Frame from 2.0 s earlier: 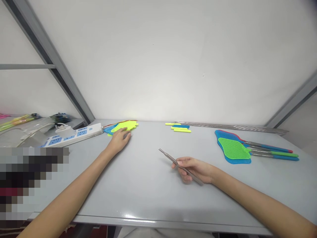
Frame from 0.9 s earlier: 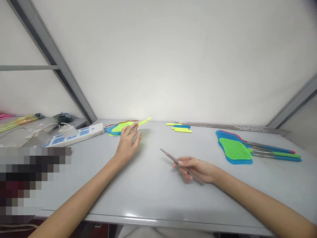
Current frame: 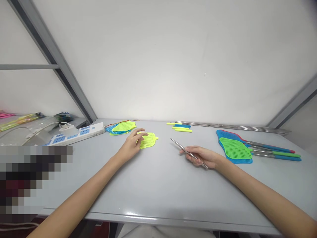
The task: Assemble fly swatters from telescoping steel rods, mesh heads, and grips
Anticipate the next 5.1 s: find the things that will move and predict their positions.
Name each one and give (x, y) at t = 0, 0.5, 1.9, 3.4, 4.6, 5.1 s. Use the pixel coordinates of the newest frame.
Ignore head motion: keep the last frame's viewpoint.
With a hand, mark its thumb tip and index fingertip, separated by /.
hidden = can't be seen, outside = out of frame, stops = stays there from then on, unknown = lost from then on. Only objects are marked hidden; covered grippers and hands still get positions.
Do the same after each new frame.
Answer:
yellow mesh swatter head: (147, 140) (150, 141) (151, 148) (151, 148) (152, 152) (150, 146)
left hand: (142, 138)/(149, 136) (149, 150)/(151, 138) (143, 134)/(148, 130) (139, 132)/(143, 134) (149, 143)/(152, 138) (145, 141)/(147, 137)
right hand: (187, 150)/(182, 153) (187, 151)/(181, 153) (187, 157)/(178, 156) (187, 158)/(178, 156) stops

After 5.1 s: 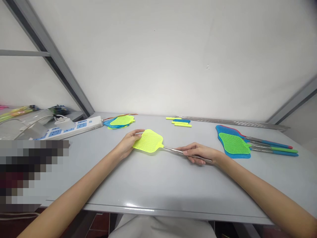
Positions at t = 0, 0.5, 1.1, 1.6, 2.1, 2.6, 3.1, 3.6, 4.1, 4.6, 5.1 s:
left hand: (144, 135)/(146, 131) (148, 135)/(148, 126) (149, 135)/(146, 122) (150, 137)/(147, 122) (151, 138)/(147, 122) (151, 139)/(147, 123) (154, 143)/(147, 123) (149, 135)/(147, 124) (145, 144)/(150, 139) (147, 146)/(151, 141) (148, 147)/(153, 141)
right hand: (186, 154)/(176, 150) (186, 153)/(176, 149) (187, 153)/(177, 148) (188, 153)/(177, 149) (188, 154)/(178, 150) (188, 153)/(178, 149) (189, 152)/(179, 148) (187, 152)/(177, 148) (188, 152)/(183, 158) (188, 154)/(185, 160) (189, 152)/(187, 160)

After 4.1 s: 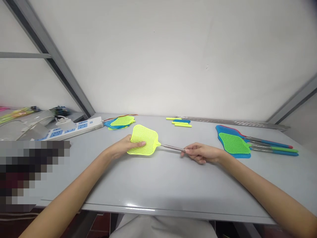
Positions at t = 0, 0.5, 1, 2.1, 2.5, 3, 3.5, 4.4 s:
yellow mesh swatter head: (144, 141) (145, 142) (146, 143) (139, 128) (140, 125) (139, 127) (131, 126) (121, 125)
telescoping steel rod: (183, 151) (184, 153) (185, 153) (177, 149) (169, 162) (171, 162) (167, 155) (159, 141)
left hand: (145, 144)/(150, 139) (147, 146)/(151, 141) (148, 147)/(152, 141) (150, 138)/(161, 133) (151, 138)/(159, 137) (156, 143)/(162, 144) (160, 150)/(165, 150) (153, 139)/(157, 138)
right hand: (188, 152)/(183, 158) (188, 154)/(185, 160) (189, 152)/(187, 160) (184, 150)/(179, 155) (175, 162)/(169, 170) (175, 162)/(168, 169) (181, 149)/(173, 152) (193, 129)/(189, 126)

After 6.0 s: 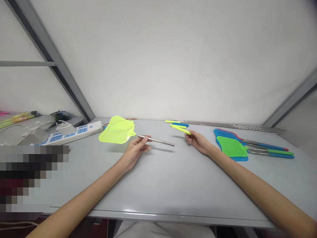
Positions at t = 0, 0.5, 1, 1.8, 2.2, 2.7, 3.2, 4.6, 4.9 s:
yellow mesh swatter head: (117, 130) (114, 131) (112, 130) (113, 128) (112, 128) (111, 128) (106, 130) (107, 131) (111, 139)
telescoping steel rod: (155, 140) (152, 138) (150, 137) (150, 138) (151, 138) (150, 137) (148, 135) (152, 136) (157, 141)
yellow handle grip: (182, 130) (180, 131) (184, 137) (188, 129) (188, 133) (184, 139) (181, 139) (180, 140) (178, 142)
left hand: (147, 139)/(151, 137) (145, 137)/(149, 135) (143, 136)/(146, 134) (143, 136)/(147, 134) (143, 136)/(147, 135) (143, 136)/(146, 134) (141, 135)/(144, 133) (145, 137)/(149, 134) (150, 142)/(154, 138)
right hand: (190, 131)/(187, 135) (188, 136)/(186, 138) (187, 139)/(185, 139) (192, 131)/(189, 132) (192, 131)/(191, 137) (187, 136)/(191, 143) (185, 138)/(186, 145) (183, 139)/(182, 146) (182, 140)/(181, 147)

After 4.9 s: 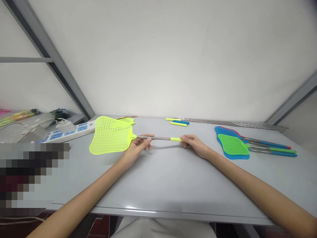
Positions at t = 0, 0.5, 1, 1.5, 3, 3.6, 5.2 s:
yellow mesh swatter head: (111, 136) (113, 138) (114, 139) (114, 140) (111, 129) (109, 131) (112, 125)
telescoping steel rod: (157, 138) (159, 139) (160, 141) (160, 140) (156, 145) (155, 145) (152, 144)
yellow handle grip: (179, 139) (178, 140) (178, 141) (177, 141) (172, 151) (171, 150) (168, 148)
left hand: (150, 140)/(154, 136) (151, 141)/(155, 137) (153, 143)/(156, 138) (153, 142)/(157, 139) (148, 138)/(155, 140) (149, 141)/(154, 143) unknown
right hand: (183, 138)/(182, 145) (182, 138)/(182, 146) (181, 139)/(181, 147) (182, 137)/(180, 145) (175, 150)/(171, 156) (174, 149)/(172, 155) (172, 146)/(170, 152)

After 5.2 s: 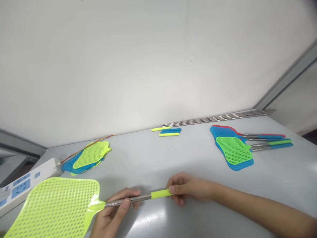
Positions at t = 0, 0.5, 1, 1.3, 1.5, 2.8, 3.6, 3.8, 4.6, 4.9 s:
yellow mesh swatter head: (54, 210) outside (65, 215) (71, 198) (79, 181) (96, 187) (99, 193) (90, 201) (89, 190) (69, 202)
telescoping steel rod: (141, 198) (144, 202) (150, 208) (147, 214) (143, 206) (155, 212) (159, 215) (159, 221) (150, 211) (143, 217)
yellow handle grip: (166, 193) (168, 197) (175, 215) (171, 231) (165, 228) (175, 229) (178, 227) (179, 232) (173, 229) (164, 232)
right hand: (171, 191)/(170, 197) (173, 194)/(172, 200) (175, 214)/(170, 220) (166, 221)/(161, 229) (161, 210)/(160, 221) (163, 211)/(171, 219) (165, 209)/(174, 217) (166, 213)/(175, 222) (163, 212)/(165, 222) (162, 214)/(168, 225)

